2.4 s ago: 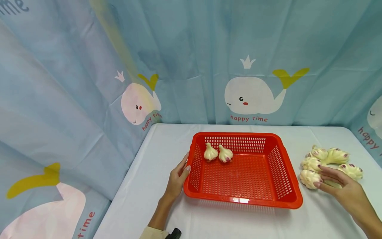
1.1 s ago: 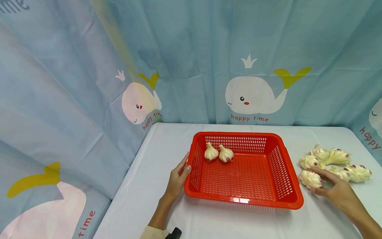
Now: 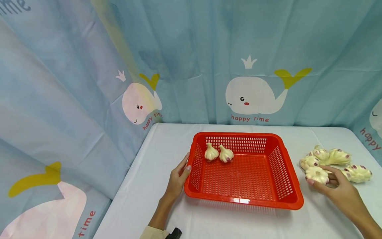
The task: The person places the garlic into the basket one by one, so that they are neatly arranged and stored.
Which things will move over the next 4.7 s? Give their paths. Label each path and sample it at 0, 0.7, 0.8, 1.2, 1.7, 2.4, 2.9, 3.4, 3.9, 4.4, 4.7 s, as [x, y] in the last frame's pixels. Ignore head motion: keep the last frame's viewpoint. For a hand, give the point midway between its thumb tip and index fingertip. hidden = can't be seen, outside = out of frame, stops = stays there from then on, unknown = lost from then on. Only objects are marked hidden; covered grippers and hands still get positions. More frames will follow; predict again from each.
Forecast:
white garlic bulb: [316, 176] [322, 171] [324, 170] [320, 166] [319, 167] [311, 159] [305, 149] [295, 143] [285, 137] [277, 132] [274, 130]
right hand: [315, 174] [322, 169] [323, 167] [321, 166] [315, 166] [313, 159] [308, 151] [298, 144] [286, 139] [278, 133] [274, 130]

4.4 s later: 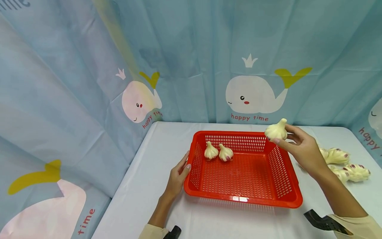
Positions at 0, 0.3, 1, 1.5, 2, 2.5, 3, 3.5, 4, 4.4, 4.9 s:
white garlic bulb: [276, 131] [274, 130] [268, 125] [258, 125] [253, 131] [246, 136] [242, 141] [240, 146] [240, 151] [242, 154] [243, 153]
right hand: [278, 132] [274, 130] [269, 123] [256, 125] [252, 129] [245, 136] [241, 142] [240, 146] [240, 152] [240, 155] [242, 155]

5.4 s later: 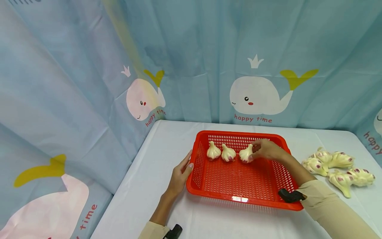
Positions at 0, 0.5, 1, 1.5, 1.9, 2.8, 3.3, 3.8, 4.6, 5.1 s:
right hand: [246, 153] [250, 147] [256, 143] [271, 144] [287, 148] [320, 161] [342, 165] [352, 174] [343, 171] [344, 178]

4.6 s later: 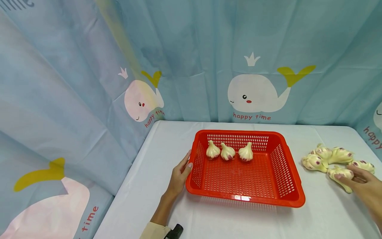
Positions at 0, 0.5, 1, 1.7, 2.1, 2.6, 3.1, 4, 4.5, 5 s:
white garlic bulb: [340, 176] [341, 179] [340, 172] [334, 167] [334, 166] [327, 162] [318, 153] [301, 139] [286, 132] [274, 128]
right hand: [343, 167] [344, 174] [344, 168] [335, 163] [330, 162] [325, 158] [319, 152] [303, 139] [287, 132] [276, 128]

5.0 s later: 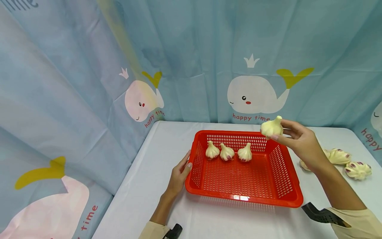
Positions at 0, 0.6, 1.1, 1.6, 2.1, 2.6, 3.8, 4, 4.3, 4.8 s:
white garlic bulb: [272, 128] [262, 129] [255, 131] [247, 132] [240, 136] [236, 138] [223, 147] [221, 148] [218, 151] [213, 157]
right hand: [274, 128] [264, 128] [256, 130] [247, 132] [241, 135] [237, 138] [222, 147] [220, 148] [218, 151] [212, 157]

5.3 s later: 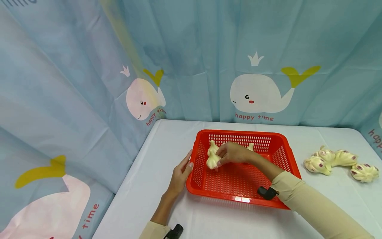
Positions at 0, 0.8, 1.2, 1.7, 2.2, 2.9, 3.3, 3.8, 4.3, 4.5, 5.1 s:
right hand: [213, 162] [212, 166] [211, 167] [213, 165] [215, 157] [229, 146] [247, 145] [273, 147] [297, 155] [306, 157] [347, 157]

